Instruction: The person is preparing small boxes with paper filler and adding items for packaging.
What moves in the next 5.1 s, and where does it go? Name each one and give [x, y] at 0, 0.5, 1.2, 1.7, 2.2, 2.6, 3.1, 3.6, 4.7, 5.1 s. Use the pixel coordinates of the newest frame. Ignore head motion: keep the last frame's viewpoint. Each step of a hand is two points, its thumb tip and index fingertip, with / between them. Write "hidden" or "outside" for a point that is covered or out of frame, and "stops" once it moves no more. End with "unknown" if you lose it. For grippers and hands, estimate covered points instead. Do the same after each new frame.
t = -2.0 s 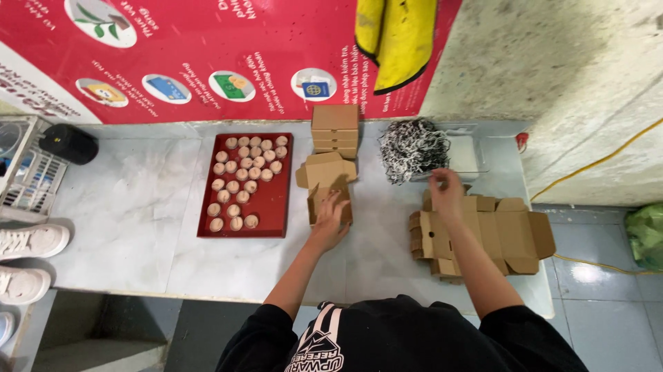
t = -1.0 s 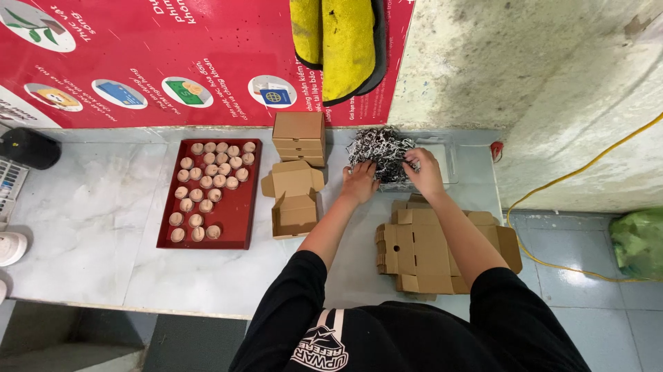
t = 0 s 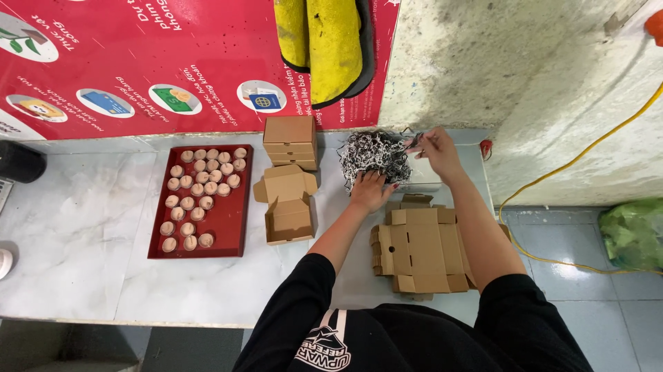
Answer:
tuft of black paper shreds: [413, 142] [396, 134] [278, 213] [280, 221] [282, 228] stops
left hand: [394, 186]/[384, 175] [375, 183]/[373, 166] [272, 217]/[272, 212] [282, 218]/[281, 203] [358, 189]/[350, 172] [356, 183]/[353, 189] [366, 182]/[363, 151] [363, 179]/[360, 161] [368, 167]/[369, 164] [396, 164]/[384, 147]
right hand: [422, 137]/[422, 138] [402, 134]/[405, 135] [288, 211]/[288, 208] [330, 184]/[324, 174] [383, 174]/[397, 156] [388, 163]/[392, 153] [387, 154]/[391, 154] [384, 174]/[384, 156] [388, 150]/[387, 147] [393, 142]/[390, 140]

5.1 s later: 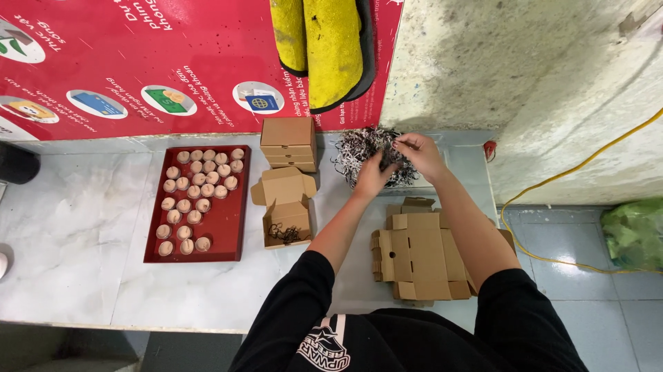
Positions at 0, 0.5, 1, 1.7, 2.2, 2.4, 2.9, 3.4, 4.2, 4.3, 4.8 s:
tuft of black paper shreds: hidden hidden [368, 155] [342, 162] [281, 197] [259, 208] [283, 232] hidden hidden hidden hidden
left hand: [398, 168]/[386, 151] [392, 170]/[371, 143] [361, 154]/[363, 145] [334, 161]/[336, 153] [264, 194]/[267, 185] [239, 210]/[241, 198] [279, 234]/[279, 219] [304, 230]/[301, 220] [379, 191]/[377, 177] [379, 191]/[375, 180] [376, 178]/[368, 170]
right hand: [395, 147]/[393, 144] [403, 138]/[401, 134] [398, 153]/[395, 147] [383, 164]/[378, 161] [423, 153]/[425, 152] [418, 159]/[415, 142] [407, 163]/[406, 144] [386, 169]/[383, 160] [387, 167]/[389, 162] [389, 164]/[391, 160] [413, 142]/[415, 143]

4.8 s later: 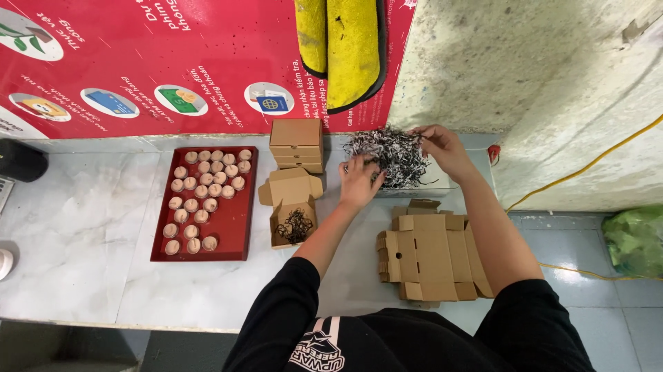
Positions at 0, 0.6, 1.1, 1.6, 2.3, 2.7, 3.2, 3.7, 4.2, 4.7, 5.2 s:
tuft of black and white paper strands: [416, 134] [437, 131] [417, 142] [387, 153] [334, 176] [346, 183] [343, 187] [351, 195] [355, 199] [290, 205] [276, 230]
left hand: [383, 176]/[375, 168] [384, 177]/[386, 178] [387, 185]/[363, 143] [362, 168]/[365, 174] [332, 166]/[336, 177] [350, 177]/[353, 185] [348, 177]/[347, 190] [352, 183]/[351, 194] [358, 186]/[357, 196] [276, 196]/[281, 207] [268, 223]/[274, 234]
right hand: [421, 140]/[423, 141] [443, 130]/[444, 129] [422, 134]/[422, 134] [397, 152]/[392, 149] [423, 158]/[423, 156] [357, 189]/[357, 177] [403, 161]/[404, 151] [457, 198]/[460, 195] [423, 156]/[423, 152] [315, 215]/[311, 211] [306, 215]/[299, 208]

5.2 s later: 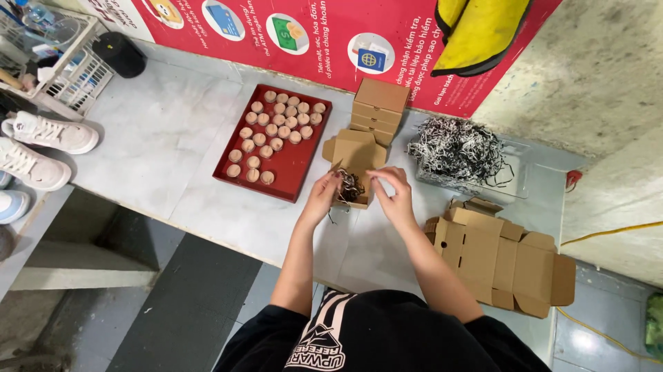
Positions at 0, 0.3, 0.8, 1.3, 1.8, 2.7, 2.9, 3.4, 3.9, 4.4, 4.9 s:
tuft of black and white paper strands: [341, 184] [355, 198] [356, 194] [346, 187] [369, 170] hidden hidden hidden hidden hidden hidden
few black paper strands: hidden hidden hidden hidden hidden hidden hidden hidden hidden [517, 122] [467, 147]
left hand: [336, 174]/[337, 187] [356, 184]/[355, 196] [353, 179]/[354, 193] [345, 178]/[344, 189] [366, 160]/[364, 172] [450, 156]/[450, 155] [454, 168]/[451, 165] [453, 173]/[455, 155] [469, 165]/[471, 152] [456, 172]/[464, 152] [453, 151]/[460, 147]
right hand: [375, 178]/[372, 169] [366, 190]/[367, 181] [389, 184]/[386, 181] [426, 179]/[425, 175] [523, 147]/[522, 149] [472, 160]/[481, 146] [476, 162]/[482, 158] [507, 148]/[505, 146] [507, 138]/[504, 137] [522, 125]/[512, 122] [485, 140]/[480, 136]

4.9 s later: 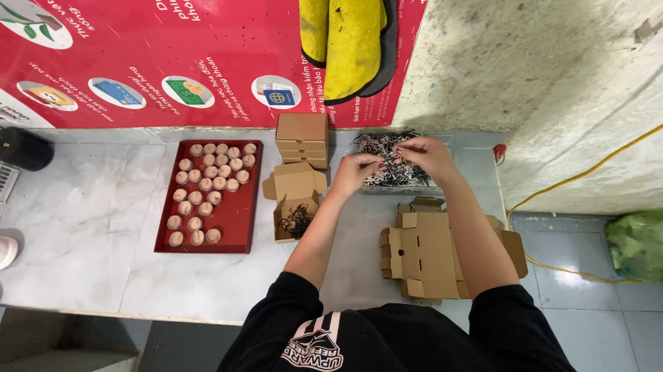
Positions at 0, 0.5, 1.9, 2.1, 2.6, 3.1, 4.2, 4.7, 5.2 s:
few black paper strands: [388, 158] [343, 178] hidden hidden hidden hidden hidden hidden hidden
left hand: [378, 164]/[384, 159] [337, 181]/[340, 178] [387, 172]/[392, 165] [392, 174]/[395, 166] [391, 173]/[393, 161] [386, 173]/[391, 163] [285, 222]/[287, 216] [310, 235]/[307, 230] [355, 191]/[349, 176]
right hand: [401, 150]/[396, 146] [422, 147]/[420, 144] [419, 159]/[413, 154] [404, 167]/[399, 157] [416, 156]/[415, 153] [422, 158]/[418, 157] [316, 214]/[312, 214] [357, 176]/[354, 173] [377, 172]/[380, 160]

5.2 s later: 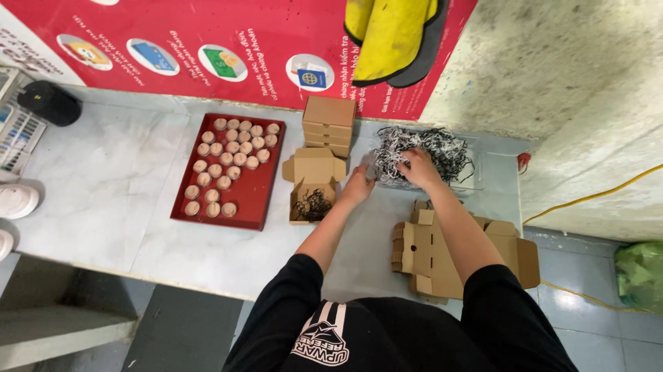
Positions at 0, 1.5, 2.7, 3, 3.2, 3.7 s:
black and white shredded paper pile: [423, 155] [426, 148] [436, 150] [441, 147] [442, 148] [446, 151]
left hand: [374, 180]/[369, 165] [420, 178]/[413, 174] [409, 158]/[407, 137] [412, 160]/[413, 138] [417, 168]/[420, 138] [423, 162]/[418, 133]
right hand: [398, 163]/[403, 152] [437, 157]/[446, 147] [440, 161]/[454, 141] [422, 159]/[422, 146] [427, 154]/[429, 148] [450, 144]/[449, 142]

